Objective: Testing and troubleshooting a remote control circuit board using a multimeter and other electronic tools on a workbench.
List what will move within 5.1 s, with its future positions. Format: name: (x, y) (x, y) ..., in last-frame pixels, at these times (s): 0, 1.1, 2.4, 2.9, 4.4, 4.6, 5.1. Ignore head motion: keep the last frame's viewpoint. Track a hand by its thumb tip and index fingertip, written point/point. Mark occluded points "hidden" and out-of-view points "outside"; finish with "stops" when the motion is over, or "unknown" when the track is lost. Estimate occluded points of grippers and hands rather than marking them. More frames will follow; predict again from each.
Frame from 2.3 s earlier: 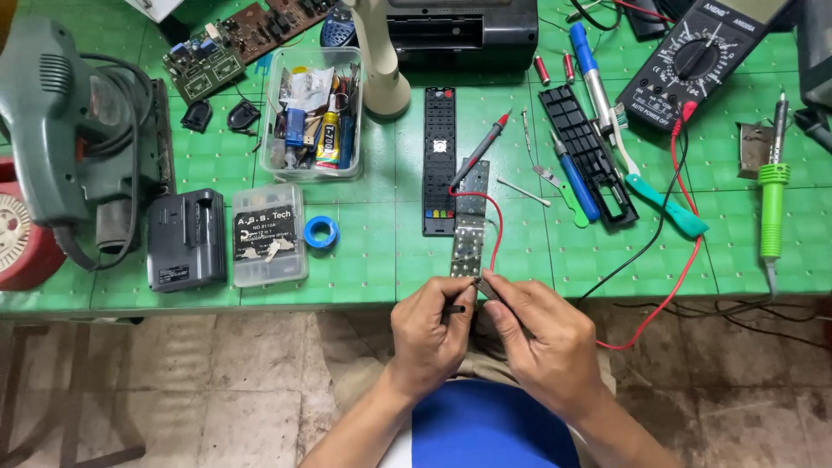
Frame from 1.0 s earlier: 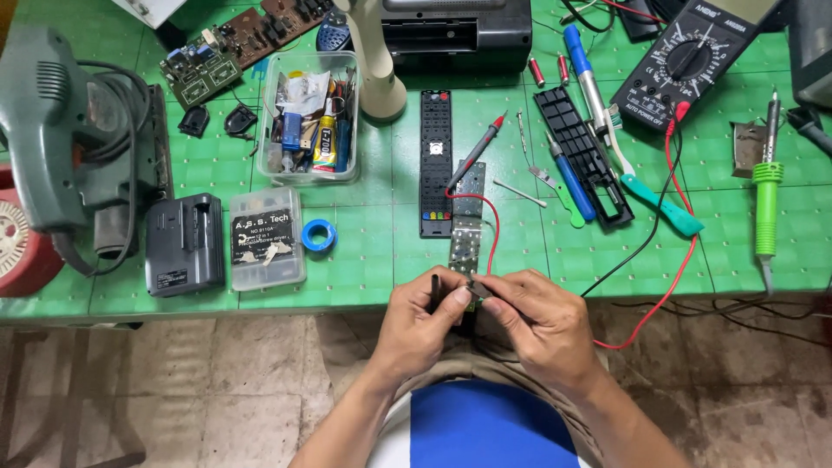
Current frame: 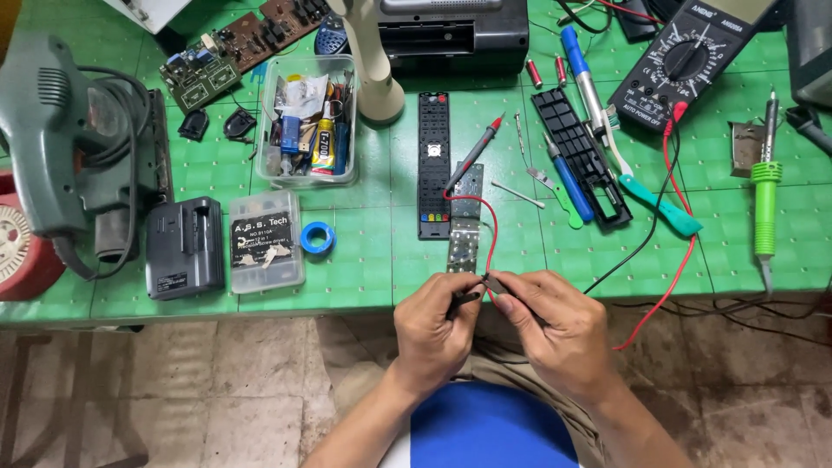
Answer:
black multimeter probe with lead: (462, 300) (450, 293) (456, 308) (462, 315) (435, 286) (433, 284) (454, 301)
blue-handled snips: (507, 292) (501, 296) (498, 296) (500, 307) (512, 306) (549, 262) (538, 237)
left hand: (473, 290)/(478, 286) (481, 285)/(482, 292) (470, 292)/(470, 284) (470, 297)/(467, 291) (467, 285)/(465, 286) (462, 286)/(464, 280) (483, 304)/(485, 299)
right hand: (500, 298)/(493, 272) (505, 295)/(485, 286) (491, 302)/(487, 269) (491, 307)/(485, 275) (498, 301)/(491, 274) (538, 258)/(536, 236) (499, 316)/(493, 276)

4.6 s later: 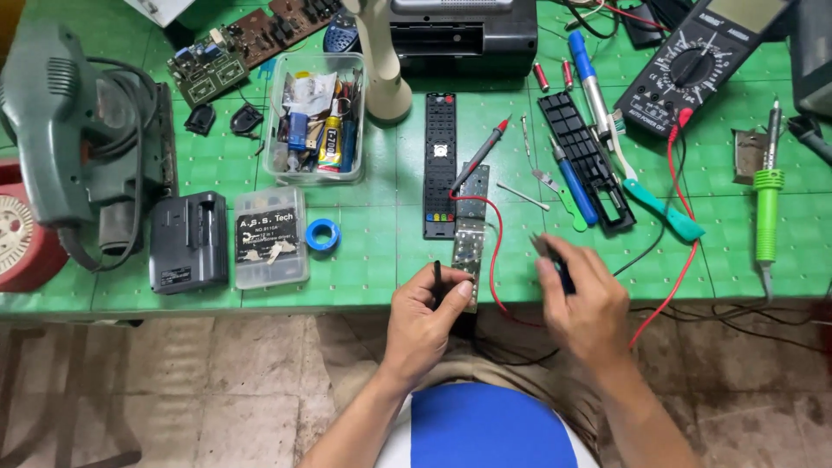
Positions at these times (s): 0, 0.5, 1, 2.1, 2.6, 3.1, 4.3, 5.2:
black multimeter probe with lead: (438, 282) (458, 300) (463, 301) (462, 298) (462, 296) (461, 296) (445, 291) (453, 301)
blue-handled snips: (555, 263) (543, 242) stops
left hand: (467, 285)/(469, 279) (488, 303)/(489, 298) (493, 304)/(484, 307) (490, 301)/(484, 305) (490, 299)/(484, 303) (490, 296)/(483, 304) (471, 289)/(473, 292) (481, 304)/(475, 307)
right hand: (543, 258)/(542, 237) (504, 315)/(499, 275) (506, 302)/(509, 299) (511, 297)/(507, 292) (508, 295)/(508, 291) (508, 292)/(511, 294) (549, 253)/(552, 270) (503, 297)/(506, 301)

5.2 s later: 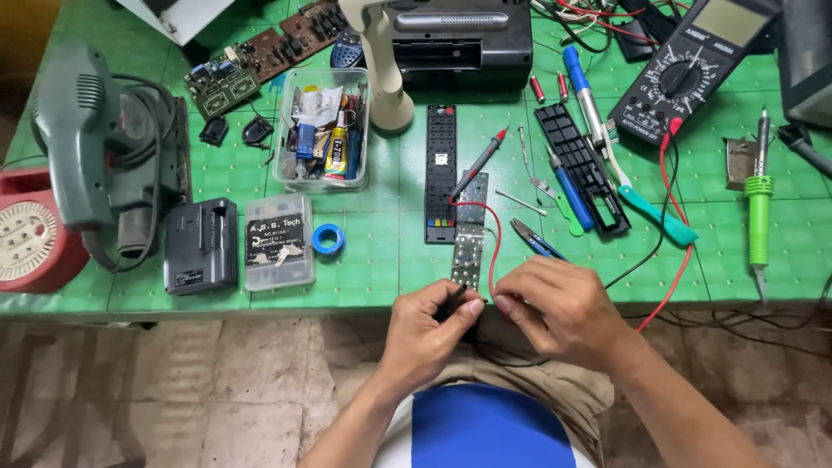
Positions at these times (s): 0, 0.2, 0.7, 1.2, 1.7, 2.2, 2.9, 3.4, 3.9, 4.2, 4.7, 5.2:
black multimeter probe with lead: (451, 302) (449, 304) (449, 304) (403, 283) (391, 285) (386, 285) (393, 325) (402, 319) (425, 350) (428, 348) (427, 348) (392, 328)
left hand: (479, 304)/(473, 307) (476, 303)/(475, 304) (476, 308)/(475, 314) (406, 270)/(406, 273) (393, 277)/(404, 275) (375, 283)/(414, 262) (414, 312)/(427, 301) (417, 317)/(420, 303) (439, 322)/(434, 314) (439, 318)/(432, 317) (423, 311)/(416, 311) (410, 309)/(443, 295)
right hand: (498, 295)/(501, 299) (502, 286)/(512, 316) (492, 304)/(489, 301) (427, 343)/(442, 329) (428, 338)/(431, 324) (486, 331)/(479, 317) (534, 315)/(531, 308) (534, 309)/(532, 304) (530, 313)/(529, 307) (528, 315)/(526, 309) (484, 359)/(480, 351) (497, 341)/(491, 336)

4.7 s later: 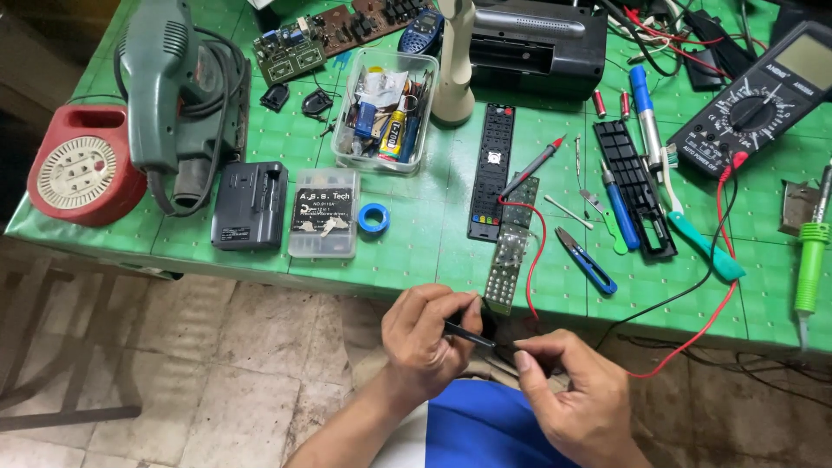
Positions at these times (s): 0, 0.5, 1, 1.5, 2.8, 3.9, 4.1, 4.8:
black multimeter probe with lead: (471, 337) (435, 313) (440, 320) (438, 319) (467, 313) (470, 312) stops
left hand: (476, 299)/(470, 297) (460, 296)/(491, 288) (476, 307)/(492, 299) (473, 302)/(489, 304) (460, 309)/(476, 310) (465, 313)/(476, 306) stops
right hand: (523, 357)/(519, 349) (536, 342)/(529, 337) (536, 345)/(529, 339) (531, 349)/(523, 343) (566, 330)/(560, 324) (561, 339)/(556, 328) (558, 342)/(551, 332) (564, 343)/(555, 334)

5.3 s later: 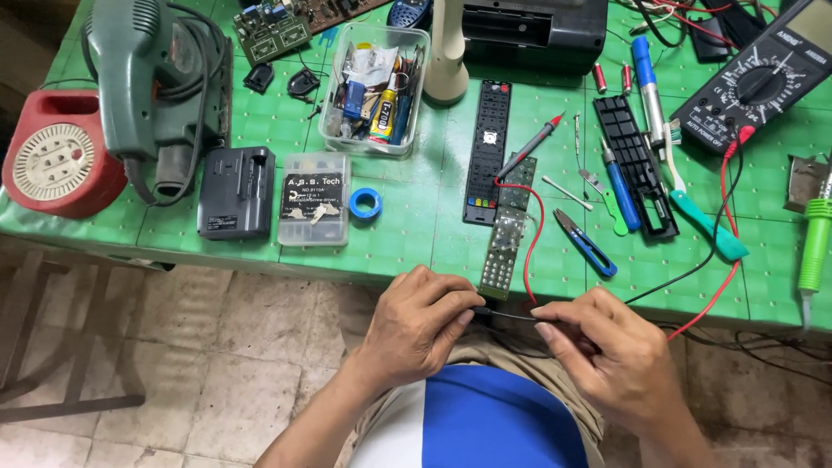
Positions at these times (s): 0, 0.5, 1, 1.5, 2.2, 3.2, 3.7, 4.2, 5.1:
black multimeter probe with lead: (476, 311) (482, 314) (491, 324) (482, 323) (499, 346) (504, 348) (508, 349) (510, 345) (494, 378)
left hand: (471, 310)/(480, 301) (476, 314)/(488, 305) (485, 323)/(494, 314) (477, 321)/(487, 313) (489, 343)/(501, 335) (490, 344)/(505, 340) (486, 343)/(502, 343) (492, 342)/(507, 335) (509, 369)/(512, 328)
right hand: (544, 328)/(538, 315) (528, 330)/(524, 316) (516, 328)/(515, 322) (528, 346)/(524, 323) (523, 356)/(522, 349) (525, 373)/(530, 337) (536, 360)/(532, 353) (532, 356)/(532, 349) (531, 338)/(528, 337)

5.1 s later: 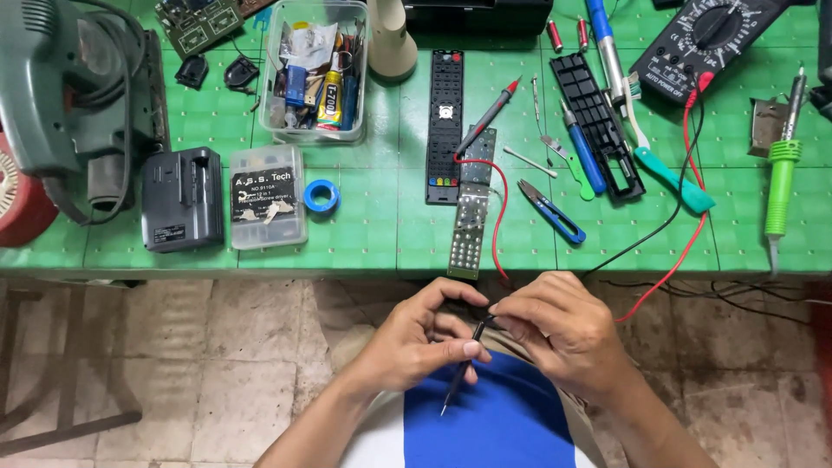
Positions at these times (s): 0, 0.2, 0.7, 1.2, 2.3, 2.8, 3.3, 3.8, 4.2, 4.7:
black multimeter probe with lead: (465, 360) (448, 354) (441, 307) (446, 289) (430, 278) (430, 280) (430, 278) stops
left hand: (479, 349)/(481, 307) (473, 335)/(471, 327) (474, 319)/(487, 313) (466, 306)/(483, 315) (453, 299)/(469, 295) (453, 298)/(468, 292) (455, 297)/(471, 294) (454, 295)/(471, 291) (456, 297)/(474, 293) (460, 300)/(476, 291)
right hand: (498, 315)/(495, 315) (501, 327)/(499, 322) (498, 332)/(493, 327) (485, 335)/(499, 338) (673, 146)/(671, 154) (706, 17)/(713, 48) (704, 20)/(708, 39) (702, 22)/(706, 42) (703, 22)/(704, 47) (531, 80)/(545, 126)

